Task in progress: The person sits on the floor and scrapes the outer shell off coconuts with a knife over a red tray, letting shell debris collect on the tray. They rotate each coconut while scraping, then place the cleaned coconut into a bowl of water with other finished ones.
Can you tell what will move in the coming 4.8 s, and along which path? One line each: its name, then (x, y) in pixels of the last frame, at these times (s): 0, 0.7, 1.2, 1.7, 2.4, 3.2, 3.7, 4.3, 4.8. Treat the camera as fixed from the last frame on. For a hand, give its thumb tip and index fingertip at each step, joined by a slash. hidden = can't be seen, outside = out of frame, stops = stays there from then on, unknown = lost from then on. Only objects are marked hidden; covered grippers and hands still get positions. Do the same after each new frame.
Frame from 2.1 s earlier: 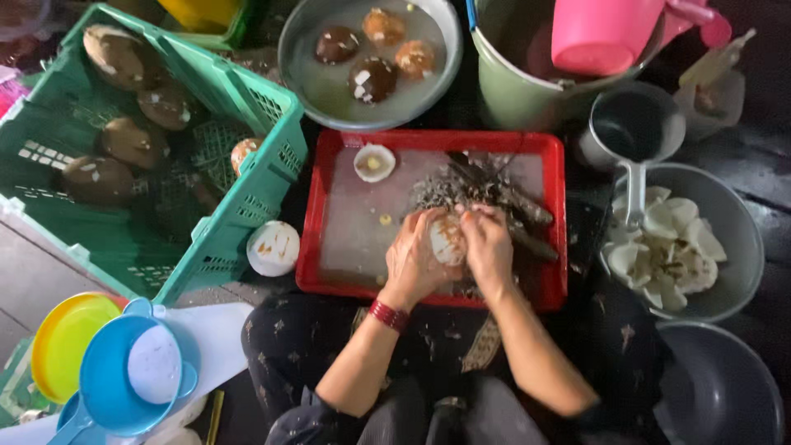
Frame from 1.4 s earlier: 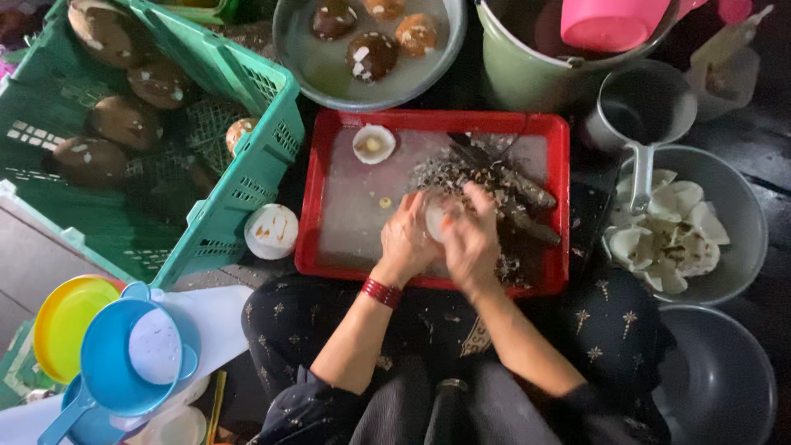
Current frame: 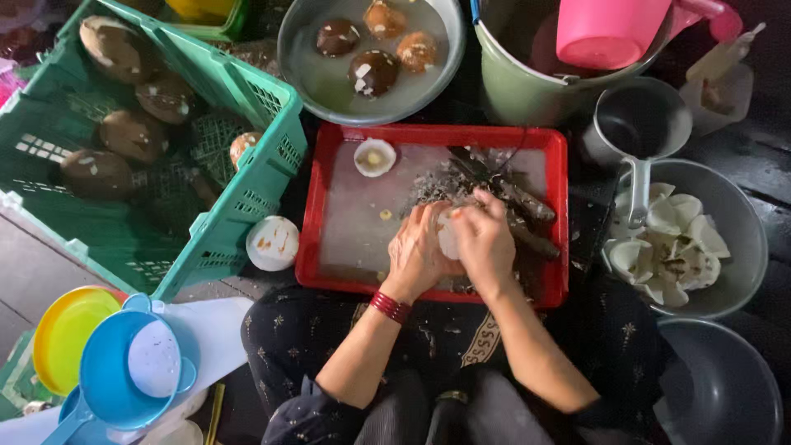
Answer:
peeled white coconut: (447, 234) (446, 226) (449, 230) (455, 236) (449, 233) (384, 218) (382, 216) (386, 206) (409, 190)
large wooden-handled knife: (504, 185) (504, 185) (504, 185) (504, 185) (504, 185) (504, 185) (504, 185) (480, 197) (450, 209)
small metal peeler: (465, 204) (464, 204) (474, 214) (477, 214) (482, 206) (509, 217) (506, 201) hidden hidden
left hand: (460, 266)/(444, 209) (464, 250)/(445, 201) (461, 253)/(437, 193) (470, 269)/(433, 206) (467, 261)/(439, 205) (347, 215)/(376, 199) (343, 212)/(390, 197) (348, 204)/(384, 184) (368, 182)/(404, 168)
right hand: (459, 212)/(457, 211) (461, 213)/(461, 212) (479, 208)/(469, 206) (481, 220)/(478, 223) (479, 202)/(483, 206) (506, 225)/(521, 205) (525, 192)/(522, 173) (490, 233)/(485, 205) (462, 240)/(496, 189)

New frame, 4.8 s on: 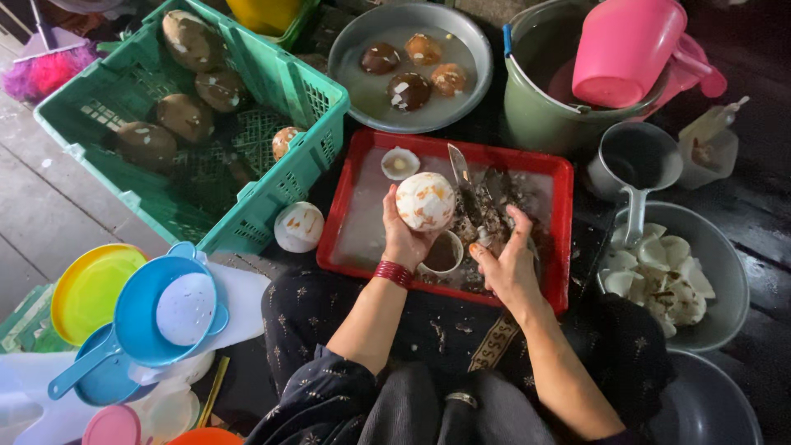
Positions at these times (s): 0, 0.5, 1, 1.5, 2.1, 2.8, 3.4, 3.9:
peeled white coconut: (425, 201) (414, 214) (431, 217) (425, 219) (439, 220) (429, 212) (418, 207) (421, 215)
large wooden-handled knife: (473, 204) (503, 248) (585, 218) (523, 296) (582, 231) (492, 226) (478, 233) (494, 238)
left hand: (389, 189)/(423, 181) (378, 200)/(413, 190) (396, 199)/(430, 194) (391, 202)/(421, 195) (405, 200)/(433, 193) (394, 200)/(427, 190) (398, 196)/(417, 184) (379, 191)/(428, 198)
right hand: (473, 248)/(508, 205) (510, 271)/(520, 239) (551, 278)/(626, 236) (530, 311)/(534, 279) (555, 293)/(573, 259) (469, 264)/(478, 261) (485, 280)/(472, 271) (488, 271)/(490, 248)

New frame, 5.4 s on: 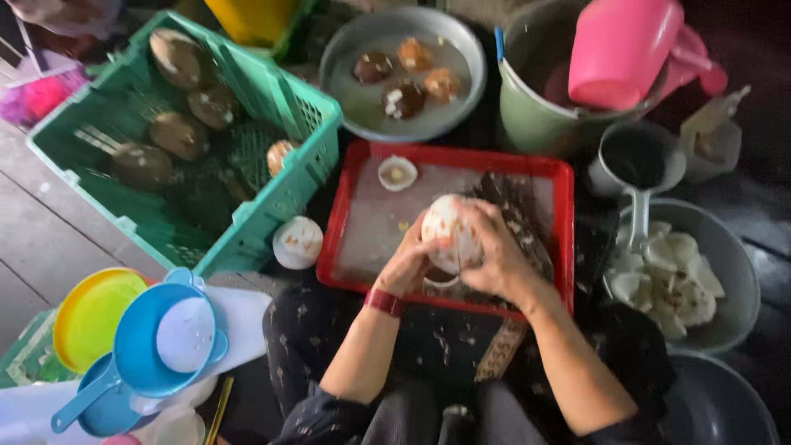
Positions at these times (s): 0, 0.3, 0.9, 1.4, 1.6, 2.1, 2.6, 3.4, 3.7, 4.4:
peeled white coconut: (451, 232) (449, 245) (451, 247) (450, 231) (443, 242) (453, 240) (408, 131) hidden hidden (423, 150)
white coconut flesh piece: hidden hidden hidden hidden hidden hidden (463, 119) (448, 115) (443, 114) (460, 164)
left hand: (446, 242)/(448, 206) (458, 261)/(443, 215) (449, 260)/(440, 212) (401, 238)/(413, 203) (400, 232)/(418, 205) (439, 256)/(444, 219) (400, 148)/(386, 126) (407, 144)/(394, 142) (392, 145)/(391, 136) (433, 168)/(407, 157)
right hand: (460, 271)/(451, 204) (456, 285)/(451, 222) (468, 250)/(470, 215) (494, 231)/(487, 218) (460, 249)/(478, 222) (472, 243)/(469, 215) (467, 124)/(473, 107) (435, 148)/(441, 120) (444, 123)/(450, 109) (467, 155)/(467, 143)

